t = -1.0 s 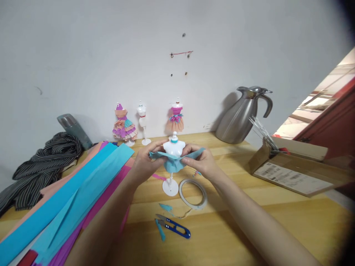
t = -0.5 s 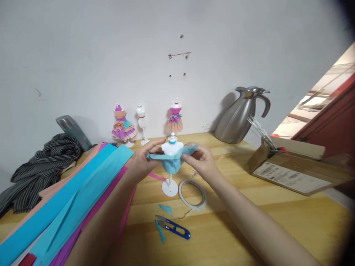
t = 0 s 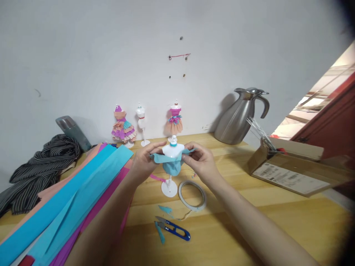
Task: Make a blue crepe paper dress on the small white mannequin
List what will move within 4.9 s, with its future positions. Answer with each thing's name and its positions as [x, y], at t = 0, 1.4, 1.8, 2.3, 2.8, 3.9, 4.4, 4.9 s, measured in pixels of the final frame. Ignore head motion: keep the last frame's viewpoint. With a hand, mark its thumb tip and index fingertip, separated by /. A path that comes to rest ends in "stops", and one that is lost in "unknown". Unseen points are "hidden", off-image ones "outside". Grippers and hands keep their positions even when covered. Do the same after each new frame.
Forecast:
blue crepe paper bodice piece: [172, 163] [171, 165] [170, 165] [172, 163] [173, 161] [167, 157] stops
left hand: [165, 157]/[166, 144] [171, 162]/[171, 152] [169, 161]/[170, 146] [163, 162]/[157, 155] [166, 157]/[161, 162] [170, 163]/[166, 155] [171, 163]/[168, 157] [173, 164]/[170, 158]
right hand: [179, 155]/[183, 155] [178, 159]/[179, 158] [179, 159]/[178, 157] [180, 159]/[182, 158] [180, 157]/[182, 158] [175, 166]/[177, 171] [177, 162]/[183, 169] [177, 161]/[180, 166]

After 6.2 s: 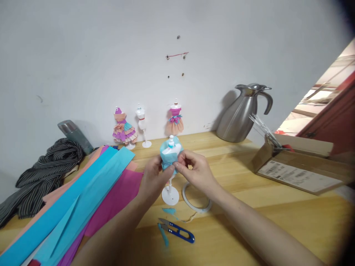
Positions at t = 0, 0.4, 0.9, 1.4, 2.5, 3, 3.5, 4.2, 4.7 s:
small white mannequin with blue collar: [171, 160] [164, 157] [164, 157] [166, 158] [169, 157] [179, 161] [174, 160] [172, 155] [174, 158]
blue crepe paper bodice piece: [170, 157] [170, 153] [170, 155] [169, 156] [171, 158] [178, 163] [178, 158] [174, 155] [175, 154]
left hand: [173, 166]/[172, 163] [165, 159]/[165, 164] [165, 160]/[163, 167] unknown
right hand: [176, 162]/[183, 167] [184, 141]/[177, 149] [174, 162]/[174, 162] [175, 164]/[172, 167] [176, 164]/[176, 170] [188, 151]/[196, 161] [196, 150]/[196, 163] [175, 163]/[181, 169] [176, 159]/[182, 164]

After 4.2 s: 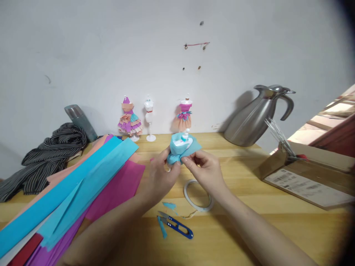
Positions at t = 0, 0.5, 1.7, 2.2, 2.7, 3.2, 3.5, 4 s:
left hand: [176, 162]/[179, 157] [175, 156]/[183, 164] [181, 163]/[172, 157] [183, 162]/[177, 159] [180, 159]/[174, 157] [179, 159]/[173, 158] [179, 161]/[173, 155] [162, 150]/[162, 151]
right hand: [183, 158]/[188, 165] [185, 155]/[191, 160] [187, 156]/[178, 150] [186, 163]/[178, 154] [183, 161]/[180, 156] [182, 161]/[178, 155] [178, 161]/[175, 153] [179, 164]/[177, 160]

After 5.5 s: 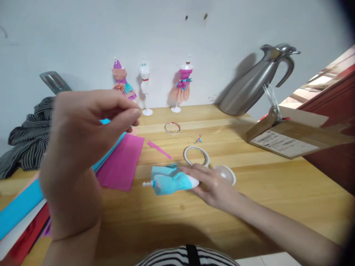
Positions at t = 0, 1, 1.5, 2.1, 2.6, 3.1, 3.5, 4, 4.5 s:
small white mannequin with blue collar: [180, 182] [180, 214] [179, 208] [174, 193] stops
blue crepe paper bodice piece: [170, 182] [167, 213] [167, 206] [161, 188] stops
blue thread snips: hidden [178, 184] [180, 161] [176, 139] [181, 137] [181, 137] [181, 137] [177, 138] [197, 136]
white tape roll: [196, 157] [196, 157] [196, 157] [196, 157] [197, 155] [197, 156] [199, 156] [188, 146] [188, 146]
narrow blue paper scrap: hidden hidden [171, 163] [170, 143] [173, 144] [175, 144] [178, 144] [178, 144] hidden
left hand: [141, 114]/[140, 123] [163, 187]/[171, 185] [167, 159]/[168, 161] [163, 139]/[168, 141] [180, 147]/[183, 150] [184, 148]/[183, 152] [184, 157]/[185, 160] [180, 157]/[183, 161] [179, 151]/[181, 153]
right hand: [191, 183]/[180, 170] [194, 211]/[179, 195] [191, 206]/[178, 189] [189, 188]/[180, 177] [199, 165]/[201, 167] [201, 166]/[202, 168] [200, 159]/[200, 162] [179, 141]/[172, 139] [198, 142]/[194, 144]

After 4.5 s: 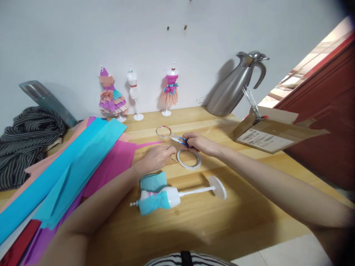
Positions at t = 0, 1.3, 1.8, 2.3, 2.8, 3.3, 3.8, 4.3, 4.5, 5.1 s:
blue thread snips: [183, 141] [193, 149] [184, 167] [181, 169] [179, 166] [180, 167] [184, 158] [192, 152] [196, 148] [194, 160]
short piece of tape: hidden hidden hidden hidden hidden [168, 159] [168, 159] [162, 152] [164, 154] [162, 171]
left hand: [171, 155]/[172, 156] [164, 159]/[164, 162] [167, 161]/[166, 162] [169, 162]/[166, 162] [169, 164]/[164, 163] [168, 164]/[163, 163] [168, 164]/[163, 163] [162, 156]/[159, 156] [163, 158]/[161, 157] [154, 174]/[153, 182]
right hand: [187, 145]/[184, 147] [188, 142]/[189, 152] [180, 158]/[177, 165] [177, 156]/[173, 169] [176, 158]/[172, 167] [176, 160]/[177, 167] [178, 151]/[177, 160] [190, 158]/[188, 157] [190, 152]/[185, 146] [180, 169]/[175, 166]

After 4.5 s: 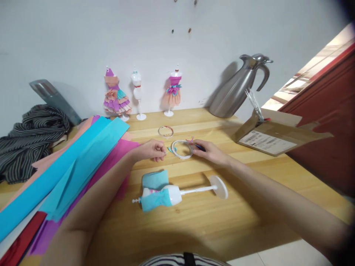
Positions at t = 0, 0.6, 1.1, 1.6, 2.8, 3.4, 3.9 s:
blue thread snips: [199, 147] [196, 158] [193, 173] stops
short piece of tape: [166, 153] [164, 169] [159, 181] [159, 186] [154, 190] [160, 193] hidden
left hand: [166, 156]/[163, 156] [157, 172]/[155, 179] [147, 187]/[146, 194] [148, 190]/[148, 197] [138, 185]/[145, 187] [143, 197]/[152, 206] [149, 197]/[151, 205]
right hand: [192, 152]/[187, 146] [182, 168]/[178, 164] [167, 185]/[167, 187] [168, 183]/[170, 189] [164, 188]/[167, 193] stops

